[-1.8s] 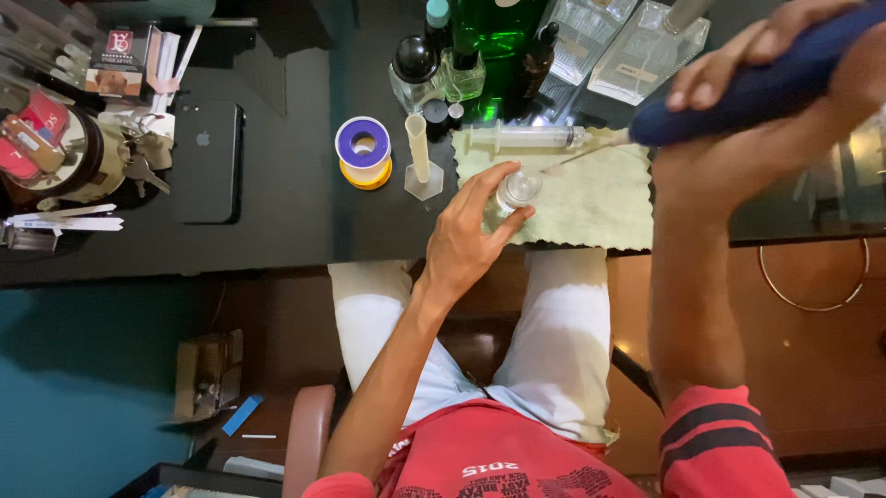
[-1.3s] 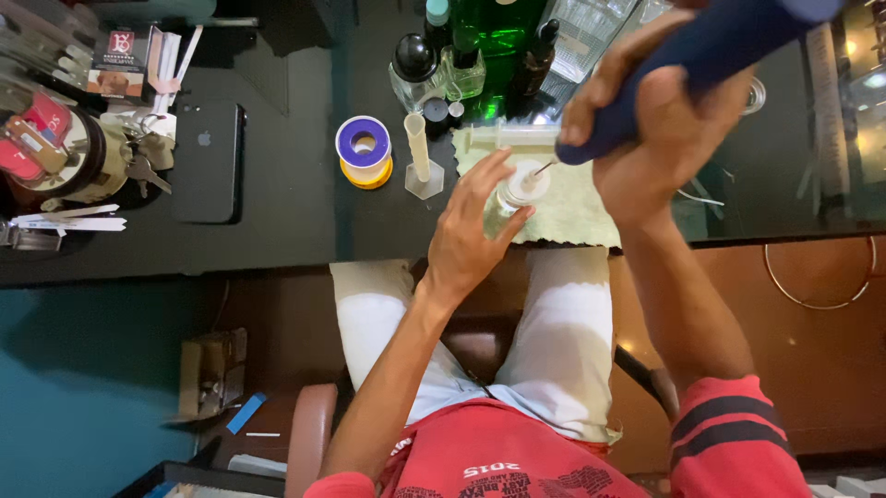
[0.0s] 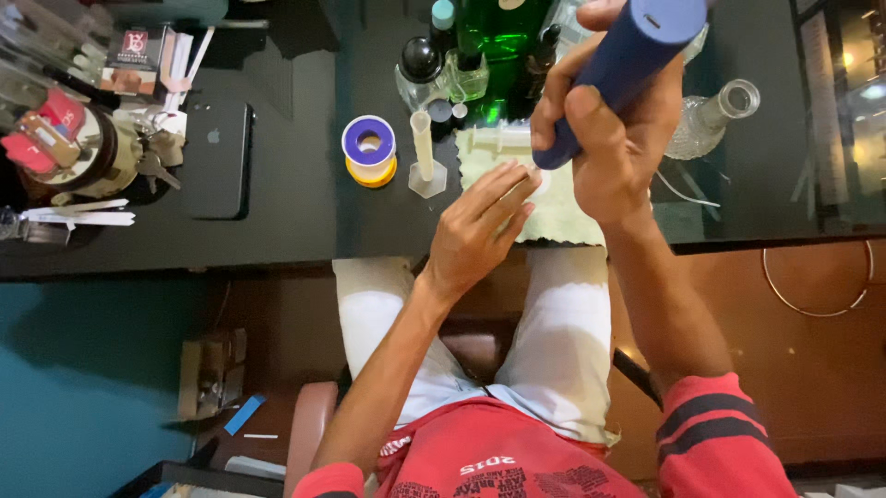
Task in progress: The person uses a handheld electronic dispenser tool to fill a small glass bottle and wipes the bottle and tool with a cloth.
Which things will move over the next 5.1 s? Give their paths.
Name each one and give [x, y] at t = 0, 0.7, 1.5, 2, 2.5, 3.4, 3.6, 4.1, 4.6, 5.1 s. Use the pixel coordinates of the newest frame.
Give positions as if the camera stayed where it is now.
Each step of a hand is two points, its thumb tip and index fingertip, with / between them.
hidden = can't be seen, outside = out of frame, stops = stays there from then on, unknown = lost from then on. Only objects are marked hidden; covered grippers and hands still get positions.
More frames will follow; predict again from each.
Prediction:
right hand: [579, 91]/[591, 27] [556, 100]/[565, 53] [558, 100]/[566, 60] [559, 98]/[567, 56] [561, 97]/[568, 58] [571, 86]/[578, 49] [574, 88]/[581, 46] [572, 88]/[574, 50] [572, 88]/[578, 46] [581, 85]/[587, 42]

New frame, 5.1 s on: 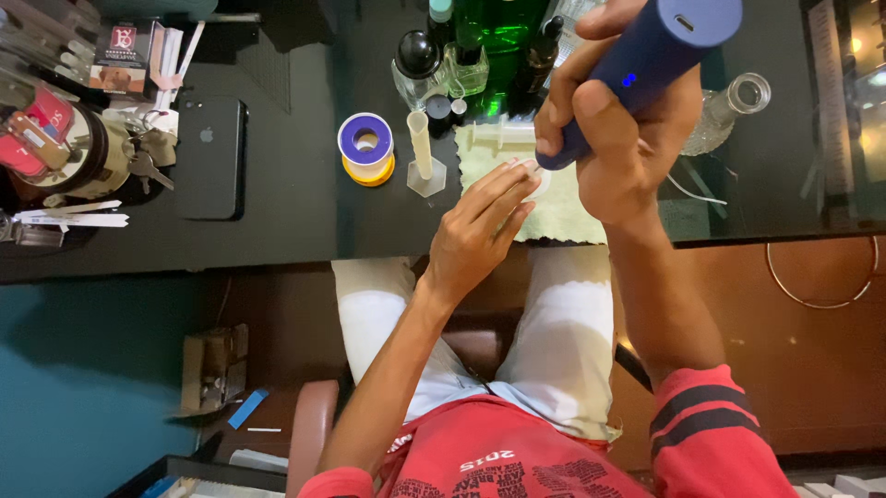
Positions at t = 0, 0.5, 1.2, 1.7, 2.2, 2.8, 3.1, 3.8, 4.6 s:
blue handheld electric mixer tool: [634, 72] [626, 76] [630, 72] [677, 69] [793, 80] [711, 150] [652, 187] [625, 206] [636, 239]
small clear open glass bottle: [539, 185] [537, 186] [531, 182] [523, 189] [517, 189] [496, 174] [501, 171] [514, 174] [516, 176]
plastic graduated cylinder with hexagonal base: [422, 149] [422, 149] [422, 149] [422, 149] [422, 149] [422, 149] [422, 149] [422, 149] [496, 196]
left hand: [528, 204]/[536, 180] [529, 203]/[536, 180] [529, 206]/[535, 182] [530, 206]/[514, 167] [534, 209]/[505, 149] [515, 191]/[486, 138] [520, 187]/[494, 131] [537, 198]/[510, 132] [505, 222]/[489, 199]
right hand: [585, 85]/[591, 37] [577, 86]/[585, 38] [587, 79]/[592, 34] [639, 60]/[641, 37] outside/[840, 9] [751, 132]/[755, 111] [685, 179]/[697, 157] [639, 223]/[652, 184] [501, 203]/[525, 143]

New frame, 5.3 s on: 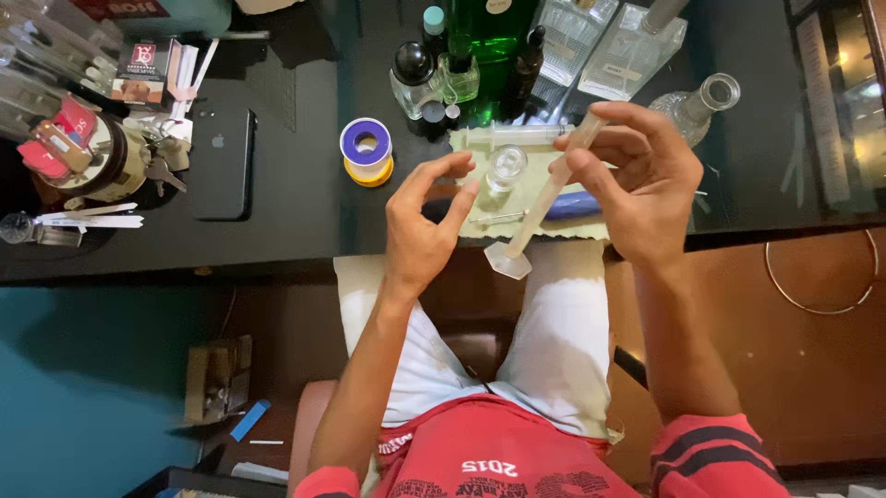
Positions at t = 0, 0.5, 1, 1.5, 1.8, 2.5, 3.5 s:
plastic graduated cylinder with hexagonal base: [548, 191] [549, 204] [544, 197] [549, 209] [541, 229] [541, 258] [536, 248]
left hand: [473, 184]/[471, 157] [466, 178]/[458, 154] [456, 180]/[454, 161] [455, 183]/[456, 158] [454, 184]/[458, 162] stops
right hand: [571, 154]/[594, 112] [562, 172]/[588, 130] [557, 172]/[586, 140] [554, 185]/[572, 134] [548, 198]/[554, 168] [538, 223]/[542, 193] [530, 215]/[519, 202]

